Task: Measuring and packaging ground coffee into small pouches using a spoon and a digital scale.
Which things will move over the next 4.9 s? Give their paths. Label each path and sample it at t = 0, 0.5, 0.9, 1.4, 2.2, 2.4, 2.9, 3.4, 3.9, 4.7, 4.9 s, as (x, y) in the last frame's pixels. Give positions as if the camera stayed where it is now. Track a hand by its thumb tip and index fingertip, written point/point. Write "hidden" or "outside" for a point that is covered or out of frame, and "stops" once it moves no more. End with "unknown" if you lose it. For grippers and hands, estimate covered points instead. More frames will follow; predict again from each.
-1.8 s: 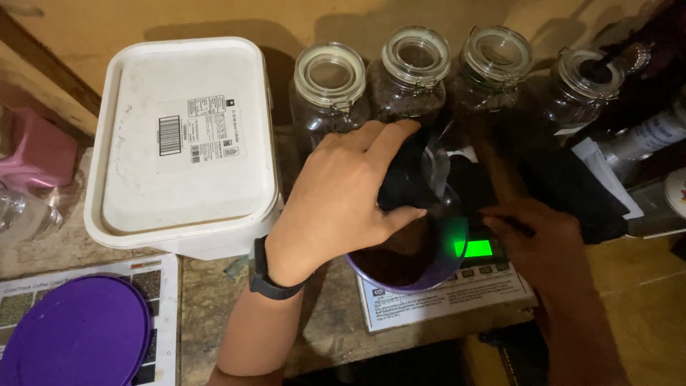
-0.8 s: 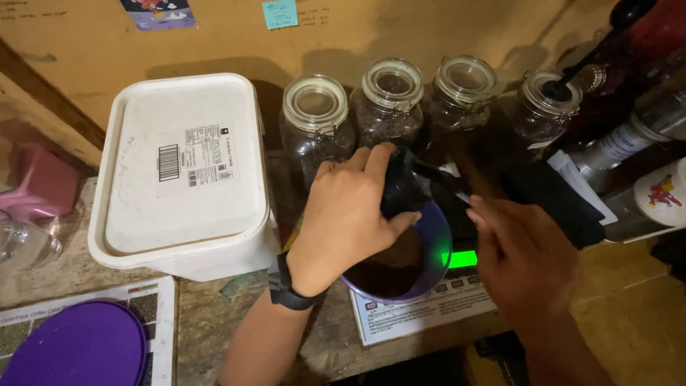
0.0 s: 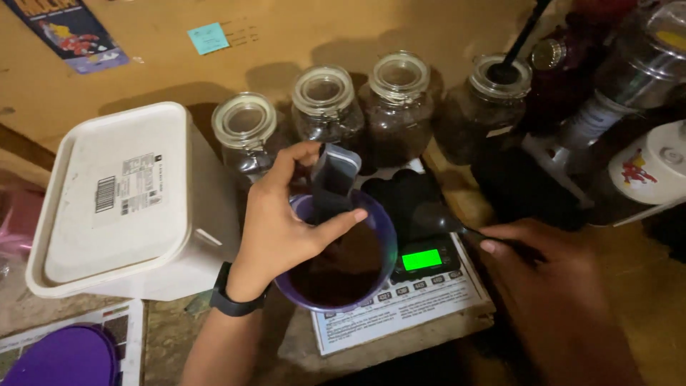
black coffee pouch: (333, 182) (401, 141) (428, 180) (428, 182) (427, 185) (427, 185) (403, 152) (285, 160) (256, 185) (263, 201) (274, 201)
black spoon: (469, 232) (494, 229) (529, 213) (530, 215) (532, 214) (533, 215) (518, 217) (455, 241) (371, 229) (379, 234) (386, 234)
left hand: (360, 211)/(319, 148) (432, 165)/(394, 113) (450, 199)/(422, 147) (460, 208)/(418, 138) (460, 211)/(416, 139) (459, 211)/(415, 139) (440, 179)/(412, 129) (325, 202)/(282, 121) (289, 226)/(251, 134) (283, 241)/(251, 150) (290, 242)/(264, 156)
right hand: (485, 245)/(476, 234) (514, 239)/(510, 229) (548, 226)/(549, 212) (547, 225)/(544, 214) (551, 225)/(548, 212) (550, 226)/(546, 213) (537, 228)/(534, 218) (475, 251)/(466, 246) (396, 237)/(383, 230) (390, 241)/(382, 229) (402, 239)/(398, 232)

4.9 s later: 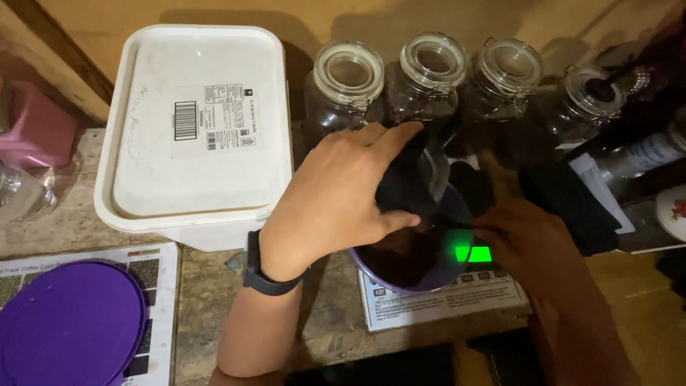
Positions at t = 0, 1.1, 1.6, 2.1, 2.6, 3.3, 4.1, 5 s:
black coffee pouch: (413, 175) (414, 181) (427, 181) (420, 169) (471, 166) (514, 155) (508, 175) (517, 176)
black spoon: (461, 226) (495, 220) (482, 196) (534, 205) (551, 251) (555, 250) (591, 248) (595, 249)
left hand: (416, 221)/(420, 124) (412, 220)/(418, 132) (424, 221)/(417, 134) (424, 210)/(415, 119) (495, 213)/(469, 117) (533, 187)/(515, 132) (528, 209)/(504, 133) (537, 208)/(516, 135)
right hand: (480, 235)/(474, 226) (514, 224)/(512, 218) (507, 211)/(504, 198) (554, 223)/(558, 211) (576, 261)/(559, 256) (578, 259)/(567, 248) (613, 260)/(606, 250) (617, 261)/(609, 251)

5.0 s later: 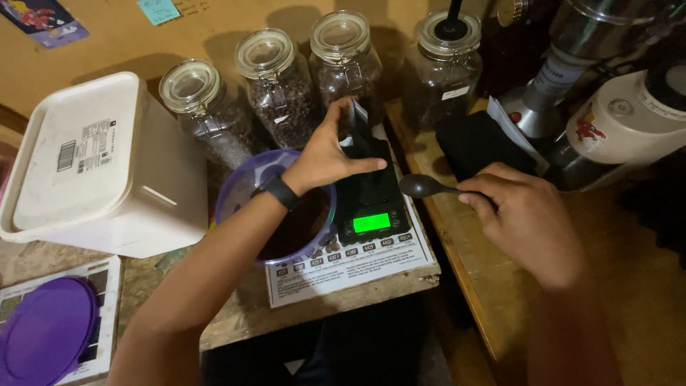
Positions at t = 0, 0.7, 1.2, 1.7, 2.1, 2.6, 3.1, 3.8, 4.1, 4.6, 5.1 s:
black coffee pouch: (361, 136) (301, 98) (103, 239) (121, 297) (151, 295) (233, 265) (279, 271) (277, 273) (272, 263) (281, 259) (279, 259)
black spoon: (448, 190) (446, 191) (390, 215) (322, 210) (312, 191) (308, 181) stops
purple bowl of ground coffee: (275, 207) (275, 207) (275, 207) (275, 207) (271, 193) (277, 184) stops
left hand: (382, 161)/(356, 98) (335, 120)/(299, 68) (147, 256)/(69, 207) (155, 302)/(99, 266) (183, 302)/(131, 264) (239, 279)/(188, 248) (265, 297)/(242, 256) (263, 292)/(244, 256) (258, 288)/(237, 249) (269, 285)/(245, 247) (272, 282)/(248, 244)
right hand: (466, 197)/(458, 189) (460, 200)/(453, 192) (387, 231)/(379, 224) (284, 242)/(293, 217) (278, 246)/(275, 213) (278, 286)/(273, 276) (309, 283)/(307, 274) (294, 284)/(296, 265) (289, 279)/(291, 265) (300, 275)/(313, 269) (293, 275)/(302, 266)

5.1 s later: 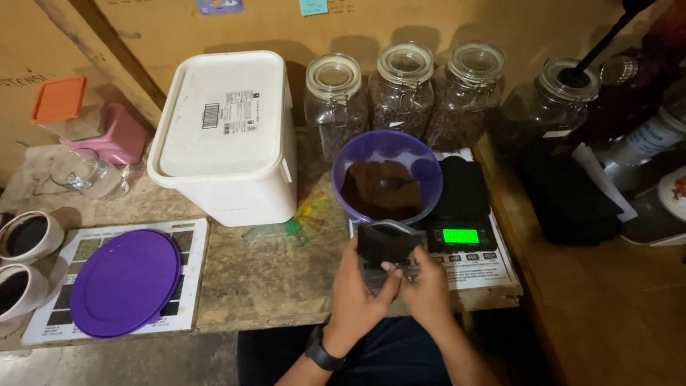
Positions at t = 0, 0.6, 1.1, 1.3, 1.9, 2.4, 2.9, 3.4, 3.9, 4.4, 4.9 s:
black coffee pouch: (387, 249) (389, 249) (396, 249) (401, 249) (399, 250) (404, 244) (402, 244) (397, 247) (402, 253) (409, 253) (399, 254)
left hand: (397, 268)/(369, 229) (402, 267)/(370, 227) (411, 269)/(377, 227) (414, 267)/(385, 226) (417, 271)/(384, 228) (423, 274)/(380, 225) (424, 276)/(387, 230) (399, 260)/(378, 226) (407, 248)/(406, 241) (414, 248)/(411, 242) (399, 252)/(399, 244)
right hand: (387, 267)/(396, 261) (386, 269)/(396, 256) (393, 265)/(401, 248) (396, 265)/(407, 246) (398, 266)/(408, 254) (398, 264)/(408, 242) (397, 261)/(408, 246) (411, 254)/(417, 233) (424, 245)/(419, 242) (420, 248)/(414, 245) (420, 248)/(414, 245)

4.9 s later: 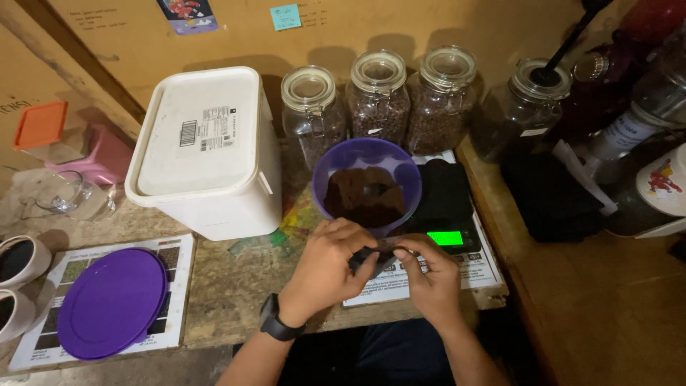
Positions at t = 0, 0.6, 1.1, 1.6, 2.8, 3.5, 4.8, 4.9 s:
black coffee pouch: (377, 257) (372, 262) (369, 263) (389, 262) outside outside outside outside
left hand: (377, 255)/(377, 247) (360, 257)/(360, 251) (351, 254)/(342, 253) (362, 260)/(354, 260) outside outside outside outside
right hand: (399, 251)/(393, 247) (398, 252)/(394, 247) (398, 252)/(393, 248) (405, 250)/(398, 248) outside outside outside outside

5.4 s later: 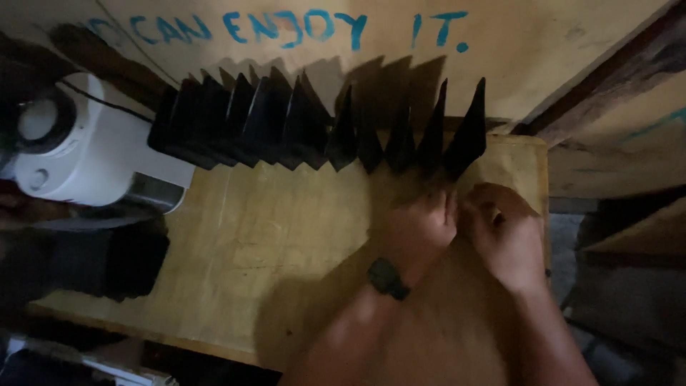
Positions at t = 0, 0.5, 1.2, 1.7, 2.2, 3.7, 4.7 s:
flat black pouch: hidden hidden (65, 273) (73, 273) (61, 264) outside outside
left hand: (445, 194)/(436, 210) (236, 339)/(249, 326) (101, 280)/(85, 272) (107, 280)/(96, 268) (92, 281)/(97, 262) outside outside
right hand: (466, 200)/(475, 189) (462, 228)/(458, 212) (408, 275)/(397, 254) (237, 288)/(241, 270) (264, 287)/(252, 266) outside outside

